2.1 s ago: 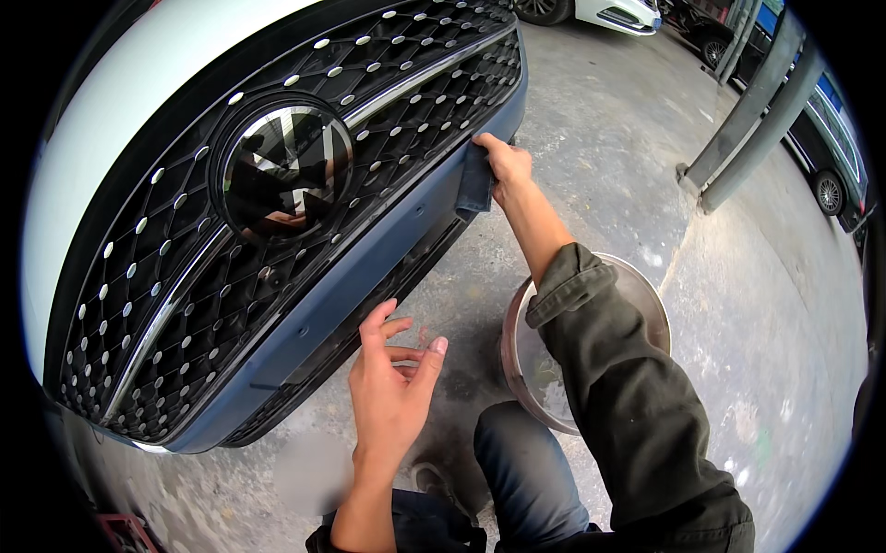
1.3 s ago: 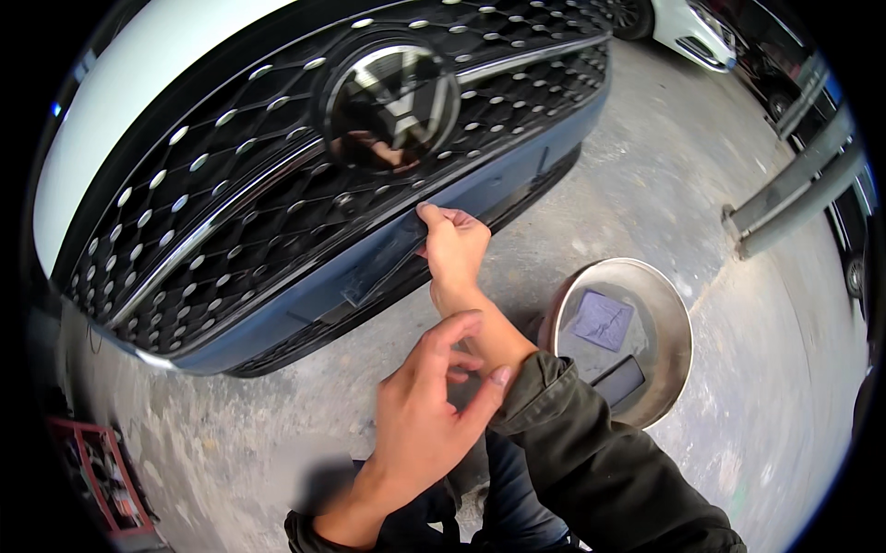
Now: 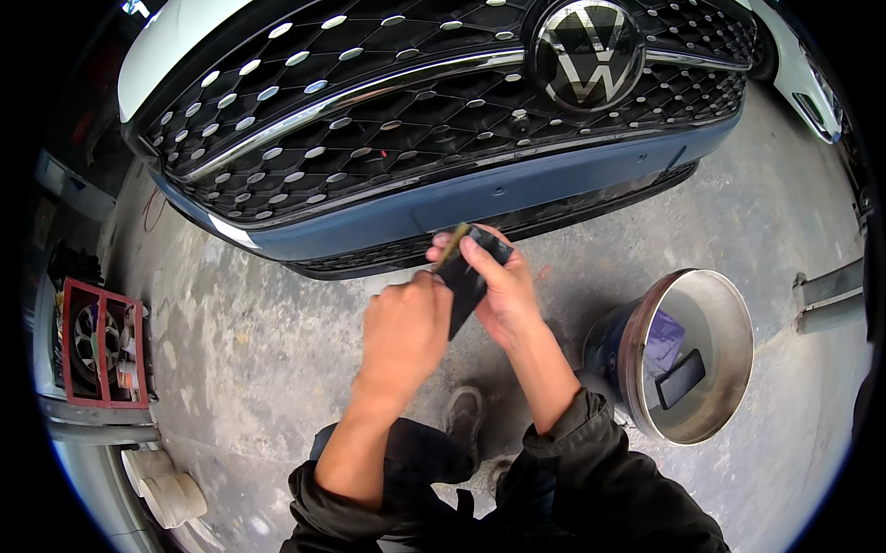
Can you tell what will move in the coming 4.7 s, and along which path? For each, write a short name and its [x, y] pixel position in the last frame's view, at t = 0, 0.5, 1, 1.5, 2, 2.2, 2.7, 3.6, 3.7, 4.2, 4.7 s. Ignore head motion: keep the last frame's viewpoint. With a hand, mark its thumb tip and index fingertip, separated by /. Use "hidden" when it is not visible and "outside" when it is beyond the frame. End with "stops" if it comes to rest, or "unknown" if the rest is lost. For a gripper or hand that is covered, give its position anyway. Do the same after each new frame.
black sandpaper sheet: [465, 276] [434, 238] [449, 233] [557, 205] [595, 187] [638, 173] [636, 178] [554, 196] [514, 207] [404, 249] [529, 260]
left hand: [440, 282]/[430, 298] [444, 283]/[415, 261] [437, 270]/[420, 253] [445, 254]/[452, 207] [477, 241]/[493, 190] [480, 240]/[495, 189] [478, 248]/[493, 199] [496, 296]/[503, 251] [510, 316]/[513, 272] [502, 339]/[504, 301] [485, 264]/[470, 252]
right hand: [464, 239]/[458, 232] [431, 191]/[437, 211] [452, 184]/[460, 204] [574, 150]/[577, 169] [619, 143]/[623, 158] [662, 136]/[662, 148] [661, 136]/[662, 155] [588, 152]/[576, 166] [553, 160]/[542, 176] [401, 217]/[414, 233] [554, 252]/[536, 235]

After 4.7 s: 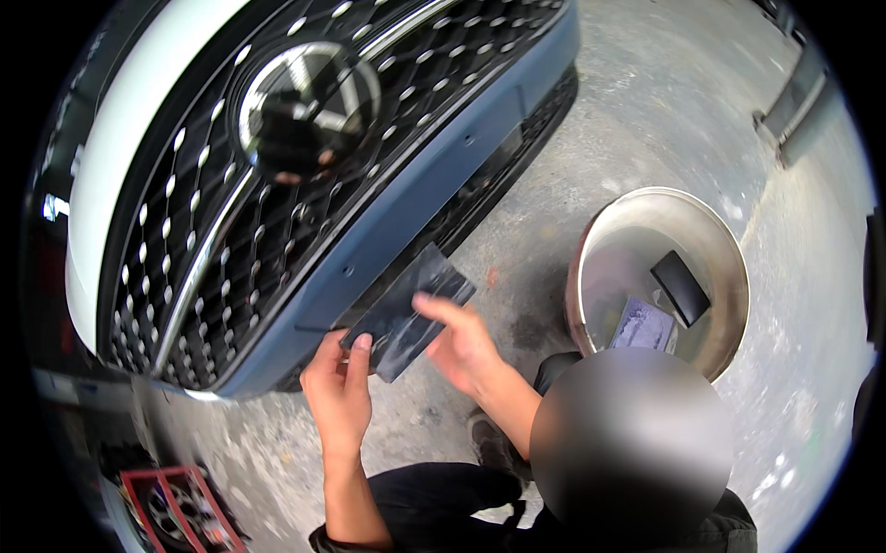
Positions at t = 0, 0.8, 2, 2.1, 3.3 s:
black sandpaper sheet: [407, 312] [458, 101] [388, 177] [408, 155] [482, 128]
left hand: [367, 340]/[357, 333] [96, 211]/[87, 186] [85, 206]/[81, 184] [85, 207]/[80, 185] [94, 209]/[87, 185]
right hand: [419, 296]/[404, 286] [431, 108]/[504, 92] [358, 183]/[434, 165] [381, 159]/[454, 140] [495, 93]/[492, 106]

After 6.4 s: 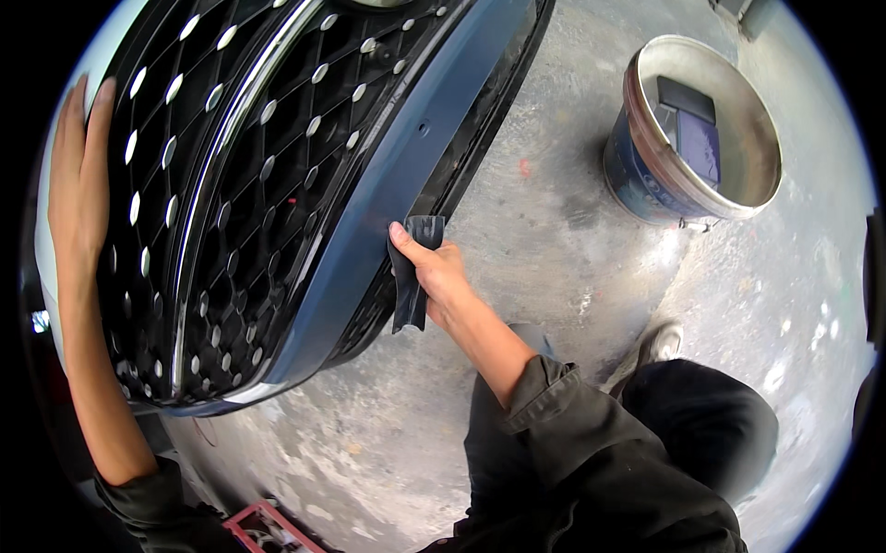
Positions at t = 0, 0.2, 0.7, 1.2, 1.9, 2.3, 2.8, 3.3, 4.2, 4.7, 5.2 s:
black sandpaper sheet: [413, 272] [409, 268] [391, 217] [430, 117] [509, 60] [387, 56] [359, 111] [357, 172] outside outside outside
right hand: [393, 225]/[393, 243] [389, 231]/[392, 246] [370, 202]/[379, 196] [424, 87]/[420, 92] [535, 44]/[523, 50] [393, 106]/[447, 43] [350, 163]/[433, 101] [314, 173]/[412, 150] outside/[486, 17] outside outside

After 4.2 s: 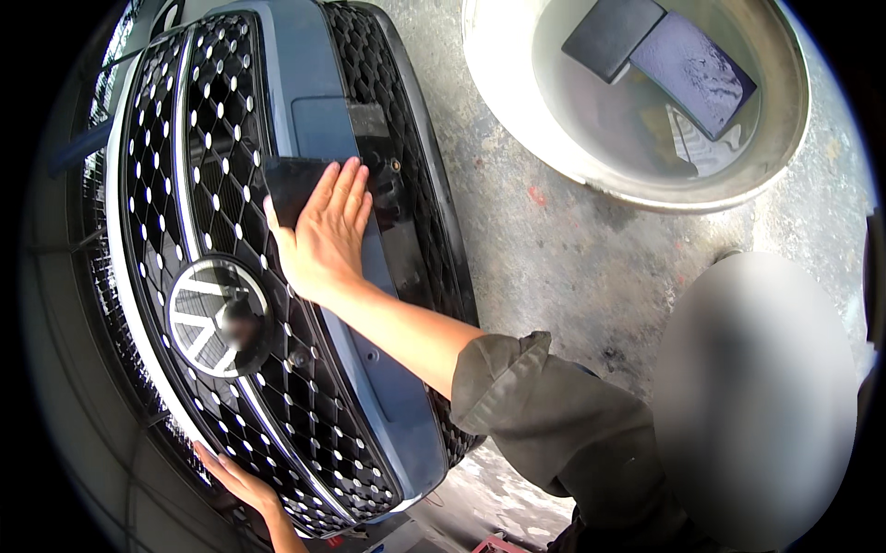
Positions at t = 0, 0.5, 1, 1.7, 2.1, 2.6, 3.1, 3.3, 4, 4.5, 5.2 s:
black sandpaper sheet: [296, 187] [276, 176] [304, 124] [308, 127] [295, 251] [336, 303] [397, 437] [425, 411] [435, 374] [433, 385] [403, 328]
right hand: [269, 207]/[343, 167] [268, 192]/[317, 127] [292, 137]/[324, 107] [284, 151]/[324, 104] [276, 275]/[337, 208] [315, 324]/[371, 269] [420, 440]/[393, 402] [449, 424]/[432, 384] [422, 371]/[434, 357] [432, 382]/[434, 374] [385, 349]/[408, 339]

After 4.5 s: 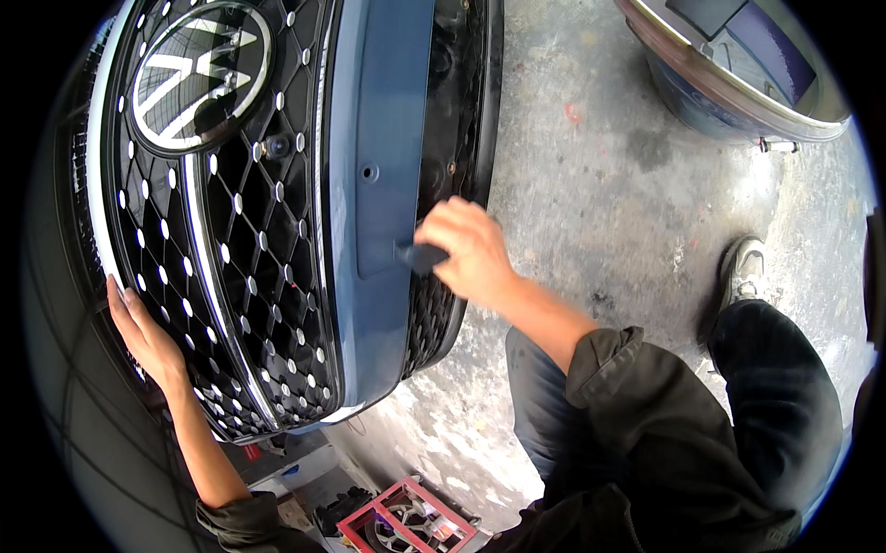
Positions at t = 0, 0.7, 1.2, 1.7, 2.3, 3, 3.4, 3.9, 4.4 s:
black sandpaper sheet: [421, 257] [411, 169] [407, 181] outside outside outside [796, 50] hidden hidden
white-rimmed bucket: [731, 65] [731, 65] [731, 65] [731, 65] [731, 65] [731, 65] [723, 22] outside hidden
left hand: [124, 295]/[108, 277] [127, 299]/[110, 281] [131, 301]/[112, 283] [134, 307]/[113, 289] [136, 304]/[115, 286] [176, 291]/[158, 260] [736, 109]/[727, 119] [720, 38]/[706, 30] unknown
right hand: [420, 254]/[427, 242] [382, 186]/[410, 187] [383, 191]/[411, 181] outside outside unknown

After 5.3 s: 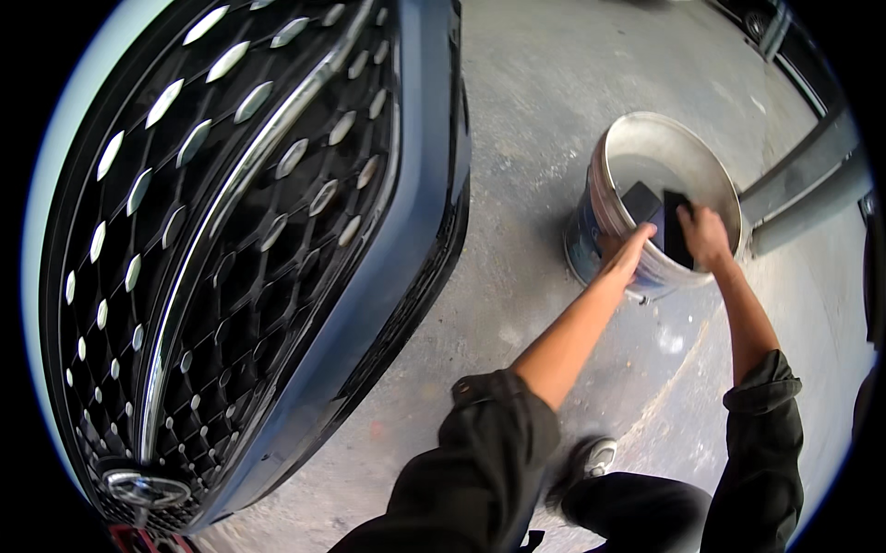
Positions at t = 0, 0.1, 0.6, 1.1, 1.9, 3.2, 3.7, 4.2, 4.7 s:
black sandpaper sheet: [677, 228] [650, 226] [637, 211] [623, 197] [522, 58] [495, 56] [481, 41] [463, 154] [424, 271]
left hand: [647, 227]/[618, 232] [642, 233]/[611, 217] [413, 312]/[422, 260] [371, 339]/[386, 293] [387, 333]/[392, 291] [388, 333]/[392, 292] [394, 332]/[393, 291] [387, 339]/[386, 301] [360, 372]/[361, 353]
right hand: [680, 212]/[683, 210] [652, 228]/[651, 225] [616, 246]/[608, 240] [619, 195]/[618, 193] [460, 26]/[475, 39] [446, 11]/[451, 22] [423, 10]/[442, 12] [429, 92]/[438, 97] [420, 193]/[425, 200]

